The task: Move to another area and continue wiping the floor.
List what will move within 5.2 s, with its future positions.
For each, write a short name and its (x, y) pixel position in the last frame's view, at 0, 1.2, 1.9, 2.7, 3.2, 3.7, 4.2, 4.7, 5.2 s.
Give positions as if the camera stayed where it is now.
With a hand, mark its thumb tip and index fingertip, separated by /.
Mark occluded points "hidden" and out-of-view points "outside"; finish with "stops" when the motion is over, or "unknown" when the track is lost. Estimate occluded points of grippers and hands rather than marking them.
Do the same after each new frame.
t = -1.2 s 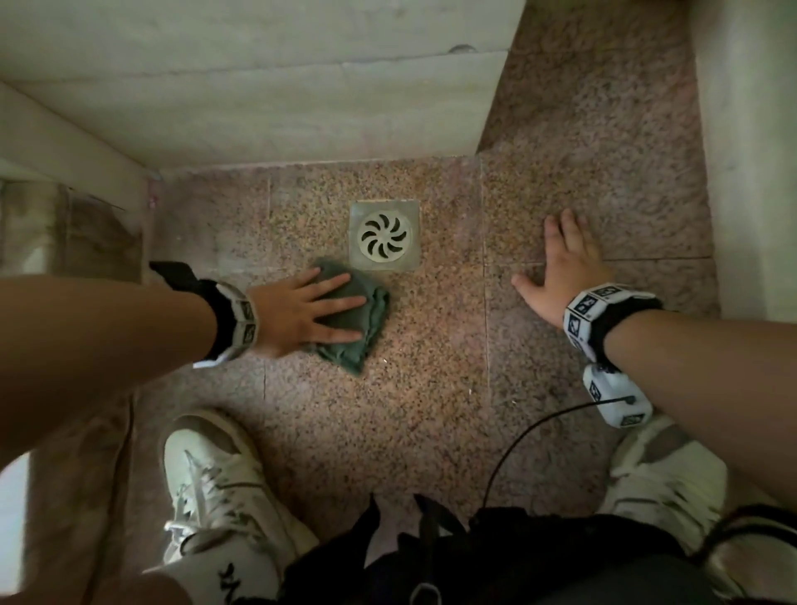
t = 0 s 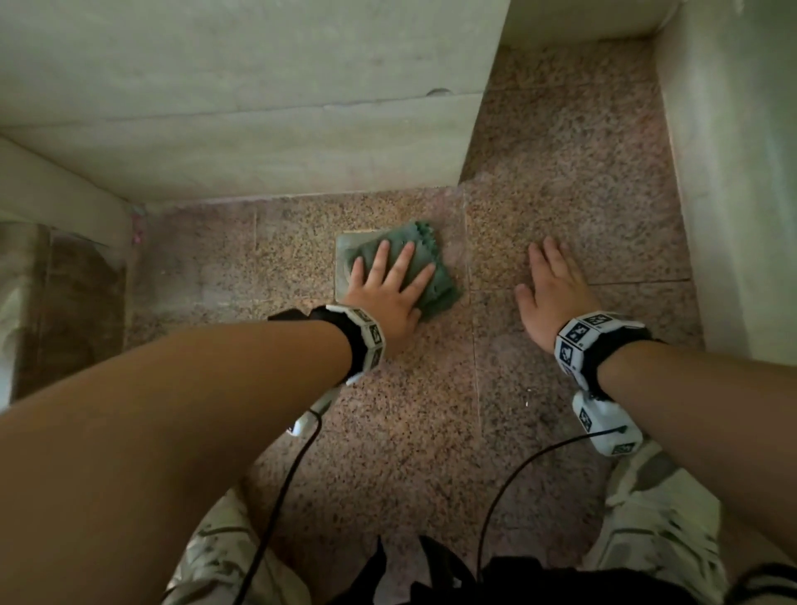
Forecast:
green cleaning cloth: (401, 268) (342, 275) (233, 278) (266, 232) (296, 252) (315, 242) (311, 256) (379, 274) (420, 254)
left hand: (421, 307)/(431, 261) (369, 301)/(354, 256) (262, 291)/(238, 253) (296, 255)/(286, 211) (311, 280)/(314, 235) (344, 272)/(347, 230) (338, 293)/(340, 247) (401, 313)/(410, 266) (443, 283)/(450, 235)
right hand: (521, 279)/(537, 243) (519, 281)/(540, 244) (442, 300)/(453, 244) (389, 302)/(401, 245) (436, 277)/(451, 231) (403, 303)/(411, 253) (405, 312)/(411, 250) (424, 305)/(437, 247) (456, 280)/(465, 224)

